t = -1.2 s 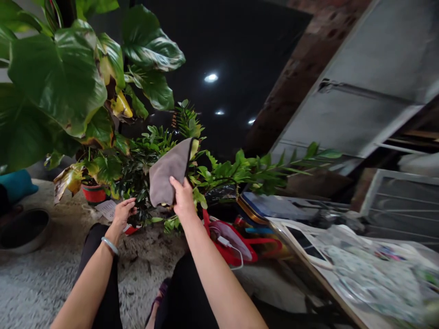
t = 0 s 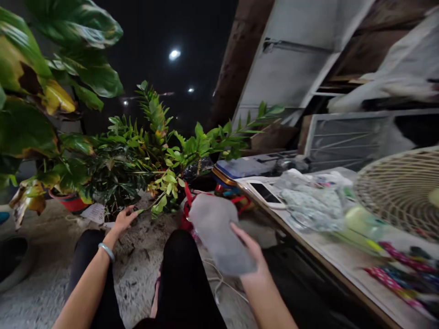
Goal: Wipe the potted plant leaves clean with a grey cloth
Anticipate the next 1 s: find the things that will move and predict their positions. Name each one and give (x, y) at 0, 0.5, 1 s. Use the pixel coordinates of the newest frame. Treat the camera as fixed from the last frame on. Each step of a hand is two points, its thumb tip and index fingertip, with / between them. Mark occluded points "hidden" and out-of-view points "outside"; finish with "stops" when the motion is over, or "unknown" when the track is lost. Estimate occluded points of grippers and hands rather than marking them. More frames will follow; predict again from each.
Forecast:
grey cloth: (152, 213) (177, 238) (167, 213)
left hand: (138, 213)/(135, 208) (130, 206)/(128, 199) (130, 206)/(128, 198)

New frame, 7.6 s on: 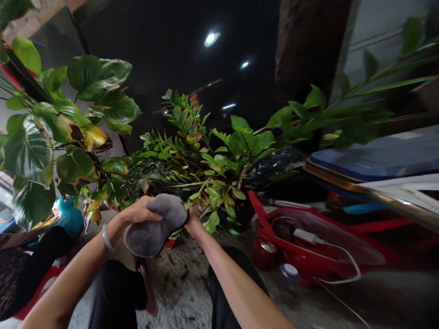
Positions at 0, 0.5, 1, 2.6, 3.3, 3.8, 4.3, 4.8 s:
grey cloth: (155, 226) (159, 228) (157, 223) (111, 213) (124, 245) (121, 239) (131, 229) (141, 213)
left hand: (163, 217)/(165, 212) (167, 222)/(167, 219) (164, 219)/(164, 216) (115, 213)/(111, 211) (123, 230)/(120, 226) (119, 222)/(116, 219) (134, 221)/(131, 218) (144, 208)/(139, 207)

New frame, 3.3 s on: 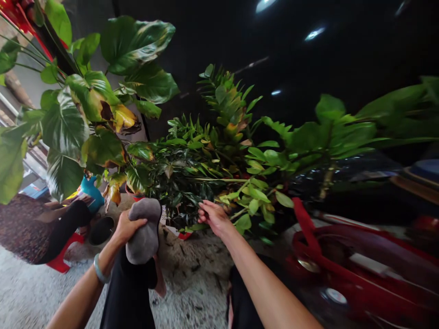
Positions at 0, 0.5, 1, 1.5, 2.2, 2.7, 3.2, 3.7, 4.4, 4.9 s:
grey cloth: (144, 230) (141, 224) (153, 216) (166, 202) (170, 208) (176, 208) (189, 212) (199, 213) (183, 177) (179, 190)
left hand: (144, 215)/(141, 211) (140, 207)/(137, 203) (156, 209)/(153, 205) (169, 198)/(164, 196) (172, 202)/(172, 195) (180, 200)/(182, 194) (196, 204)/(199, 199) (210, 210)/(212, 205) (189, 176)/(188, 170) (184, 186)/(186, 181)
right hand: (195, 204)/(201, 205) (199, 202)/(203, 202) (203, 200)/(208, 202) (184, 196)/(186, 194) (192, 206)/(198, 207) (196, 204)/(201, 205) unknown

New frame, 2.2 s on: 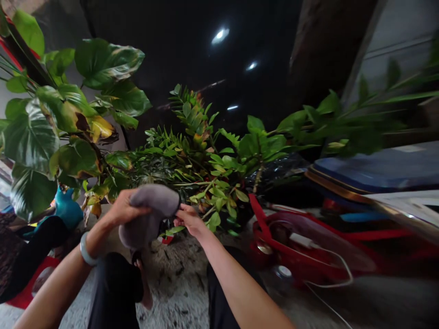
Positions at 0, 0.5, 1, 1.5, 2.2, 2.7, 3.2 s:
grey cloth: (149, 214) (154, 214) (166, 216) (175, 217) (159, 184) (156, 197) (150, 218)
left hand: (150, 208)/(150, 202) (157, 205)/(159, 200) (171, 208)/(174, 203) (184, 212)/(186, 207) (164, 183)/(163, 177) (160, 193)/(161, 187) (151, 214)/(153, 208)

